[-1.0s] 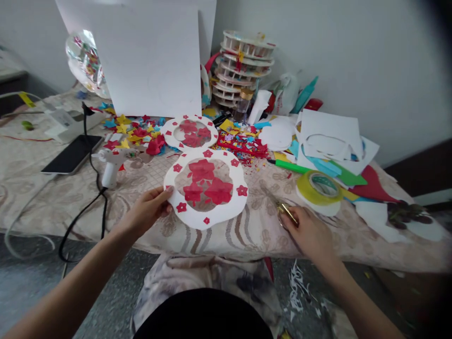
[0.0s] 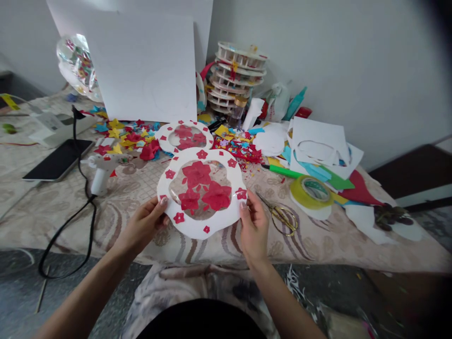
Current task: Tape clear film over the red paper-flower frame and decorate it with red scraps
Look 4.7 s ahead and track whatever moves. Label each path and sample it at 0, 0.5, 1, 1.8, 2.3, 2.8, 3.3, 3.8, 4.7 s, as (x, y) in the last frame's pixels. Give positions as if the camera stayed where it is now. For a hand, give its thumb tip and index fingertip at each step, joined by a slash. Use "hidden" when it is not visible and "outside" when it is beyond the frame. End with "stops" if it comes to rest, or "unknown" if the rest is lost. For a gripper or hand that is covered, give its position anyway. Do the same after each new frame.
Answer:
white paper frame with red flowers: (202, 190) (203, 191) (207, 193) (212, 194) (213, 198) (214, 193) (218, 194) (213, 195) (219, 191)
left hand: (170, 201)/(171, 208) (170, 203)/(171, 210) (172, 203)/(172, 212) (172, 208)/(169, 190) (173, 213)/(167, 187) (163, 209)/(156, 185) (152, 197)/(162, 193) (163, 193)/(165, 194) (91, 212)/(87, 215)
right hand: (243, 205)/(246, 193) (247, 198)/(247, 184) (246, 198)/(246, 194) (252, 204)/(252, 207) stops

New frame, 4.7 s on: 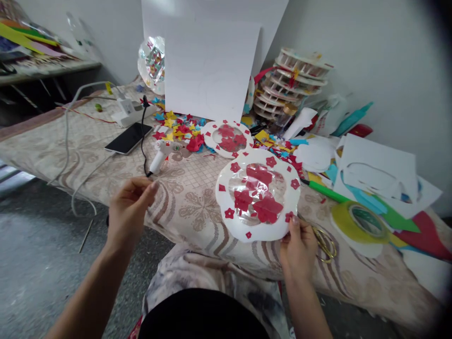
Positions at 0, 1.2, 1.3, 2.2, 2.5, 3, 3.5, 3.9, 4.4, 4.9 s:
white paper frame with red flowers: (258, 194) (246, 198) stops
left hand: (159, 185)/(155, 187) (159, 200)/(168, 197) (154, 194)/(178, 195) unknown
right hand: (293, 218)/(291, 221) (288, 210)/(288, 209) (280, 217)/(279, 208) (146, 301)/(137, 266) (149, 301)/(146, 279) (162, 298)/(164, 284) (174, 298)/(173, 286) (191, 297)/(188, 288) (197, 292)/(193, 285) (262, 251)/(252, 246)

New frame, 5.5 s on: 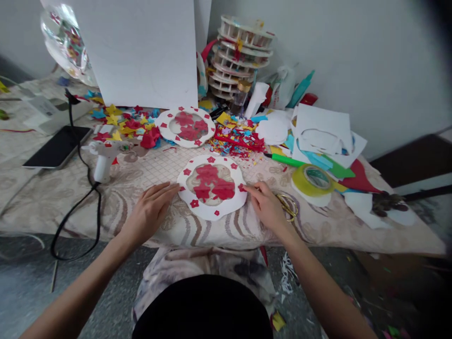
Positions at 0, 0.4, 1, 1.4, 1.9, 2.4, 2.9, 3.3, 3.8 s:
yellowish roll of clear tape: (313, 182) (313, 182) (312, 182) (301, 180) (279, 177) (265, 183) (277, 184) (289, 171) (274, 192)
left hand: (170, 202)/(181, 189) (157, 197)/(156, 188) (146, 215)/(137, 222) (142, 235)/(145, 225) (249, 242)/(244, 260) (242, 200)/(245, 209) (234, 202)/(227, 211) (176, 176)/(170, 182) (177, 192)/(172, 196)
right hand: (253, 197)/(242, 188) (329, 168)/(334, 169) (315, 176)/(326, 178) unknown

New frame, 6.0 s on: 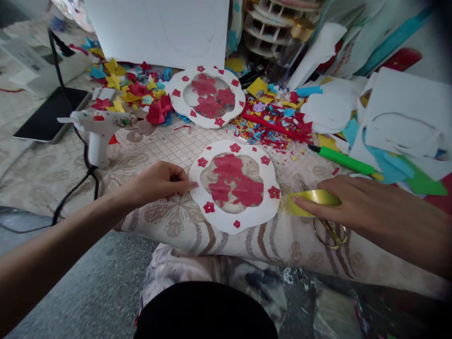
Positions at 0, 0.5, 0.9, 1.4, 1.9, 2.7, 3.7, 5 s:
yellowish roll of clear tape: (317, 202) (314, 200) (310, 199) (307, 198) (297, 196) (290, 195) (288, 196) (317, 197)
left hand: (197, 188)/(185, 193) (196, 188)/(183, 193) (197, 189)/(184, 193) (198, 189)/(185, 193) (197, 188)/(185, 193) (193, 185)/(183, 185) (216, 242)/(202, 192) (289, 254)/(280, 205)
right hand: (341, 205)/(293, 206) (331, 201)/(292, 202) (327, 198)/(289, 202) (321, 199)/(288, 203) (309, 200)/(283, 200) (294, 198)/(281, 200) (294, 199)/(281, 200) (336, 204)/(324, 173)

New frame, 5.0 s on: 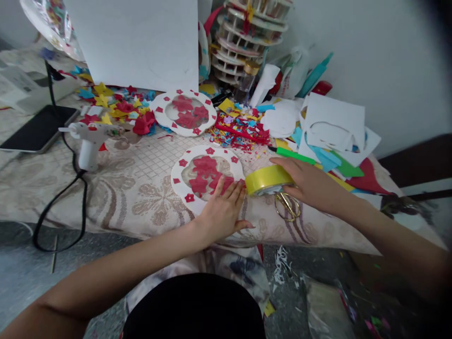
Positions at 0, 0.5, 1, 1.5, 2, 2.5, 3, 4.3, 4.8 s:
gold-handled scissors: (285, 202) (285, 202) (285, 202) (284, 204) (313, 246) (278, 248) (264, 229) (268, 222) (264, 218)
yellowish roll of clear tape: (270, 180) (283, 179) (291, 178) (293, 180) (292, 179) (295, 178) (294, 177) stops
left hand: (254, 226)/(247, 191) (253, 225)/(246, 192) (285, 195)/(285, 168) (284, 186)/(281, 174) (290, 185)/(283, 177) (293, 183)/(285, 174) (300, 183)/(286, 175) (304, 177)/(287, 172) (302, 175)/(287, 171)
right hand: (282, 183)/(271, 162) (294, 182)/(283, 163) (292, 187)/(286, 156) (291, 214)/(292, 205) (310, 260)/(305, 248) (275, 251)/(267, 257) (264, 217)/(255, 238) (267, 208)/(258, 233) (259, 202)/(258, 225)

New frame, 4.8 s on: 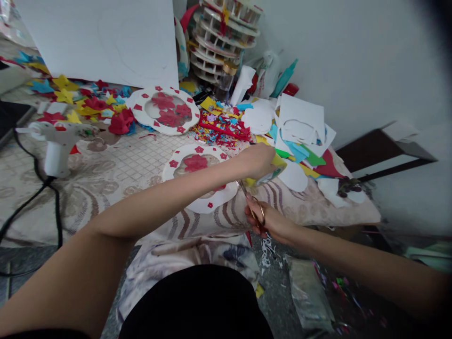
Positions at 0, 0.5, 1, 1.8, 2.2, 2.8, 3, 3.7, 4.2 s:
white paper frame with red flowers: (200, 173) (200, 173) (200, 173) (200, 173) (206, 173) (193, 156) (197, 157) (201, 168) (200, 169)
gold-handled scissors: (252, 206) (254, 210) (259, 213) (257, 214) (258, 212) (271, 191) (269, 190) (288, 193) (288, 193)
yellowish roll of clear tape: (272, 166) (290, 161) (302, 170) (301, 174) stops
left hand: (280, 166)/(267, 163) (294, 150)/(281, 155) (306, 157)/(300, 159) (157, 177)/(155, 173) (176, 170)/(169, 171) (159, 160)/(146, 156) (164, 165)/(151, 159) (164, 171)/(154, 164) (161, 173)/(151, 166)
right hand: (246, 193)/(247, 214) (245, 198)/(247, 218) (245, 197)/(247, 218) (248, 199)/(247, 219) (249, 197)/(248, 218) (270, 199)/(272, 201) (270, 191)/(265, 191) (249, 175)/(250, 181) (255, 172)/(247, 179)

